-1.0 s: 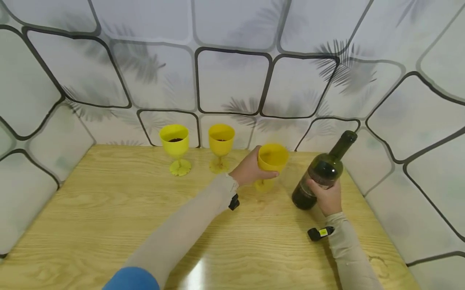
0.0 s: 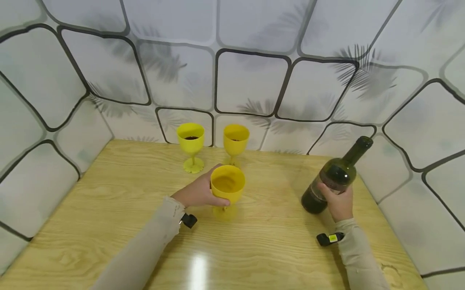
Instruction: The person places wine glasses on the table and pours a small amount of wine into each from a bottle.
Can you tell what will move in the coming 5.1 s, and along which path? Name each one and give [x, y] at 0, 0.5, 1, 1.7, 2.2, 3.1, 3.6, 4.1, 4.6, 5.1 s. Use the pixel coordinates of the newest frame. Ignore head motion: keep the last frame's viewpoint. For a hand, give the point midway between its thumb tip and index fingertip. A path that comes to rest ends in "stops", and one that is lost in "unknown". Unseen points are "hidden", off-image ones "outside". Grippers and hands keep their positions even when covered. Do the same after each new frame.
dark green wine bottle: [336, 176] [334, 176] [323, 175] [294, 174] [294, 174] [293, 170] [292, 168] [292, 165] stops
right hand: [325, 176] [323, 176] [314, 175] [294, 175] [295, 174] [291, 168] [290, 167] [290, 166] stops

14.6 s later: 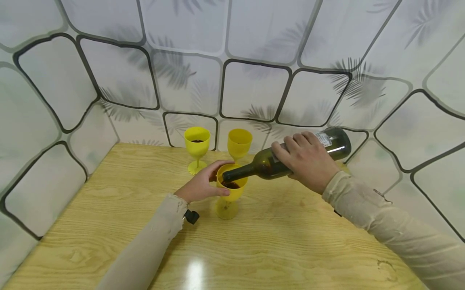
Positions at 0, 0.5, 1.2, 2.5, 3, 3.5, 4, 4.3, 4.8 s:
dark green wine bottle: [286, 158] [286, 158] [287, 158] [282, 164] [292, 161] [305, 162] [320, 167] [328, 169] [333, 171]
right hand: [282, 162] [284, 163] [284, 162] [281, 167] [288, 164] [299, 161] [312, 166] [321, 167] [325, 169]

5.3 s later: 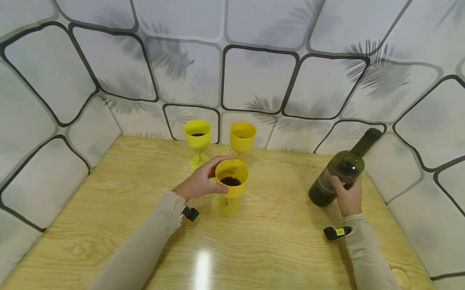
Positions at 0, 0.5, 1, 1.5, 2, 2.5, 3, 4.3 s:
yellow plastic goblet: [231, 183] [231, 183] [231, 183] [241, 180] [269, 167] [287, 154] [294, 151] [292, 151]
dark green wine bottle: [344, 168] [344, 167] [344, 167] [343, 167] [344, 167] [345, 167] [345, 166] [338, 150]
left hand: [232, 172] [233, 172] [232, 175] [242, 177] [270, 164] [287, 150] [291, 147] [172, 146]
right hand: [338, 169] [337, 169] [340, 167] [339, 168] [339, 168] [340, 168] [339, 168] [333, 150]

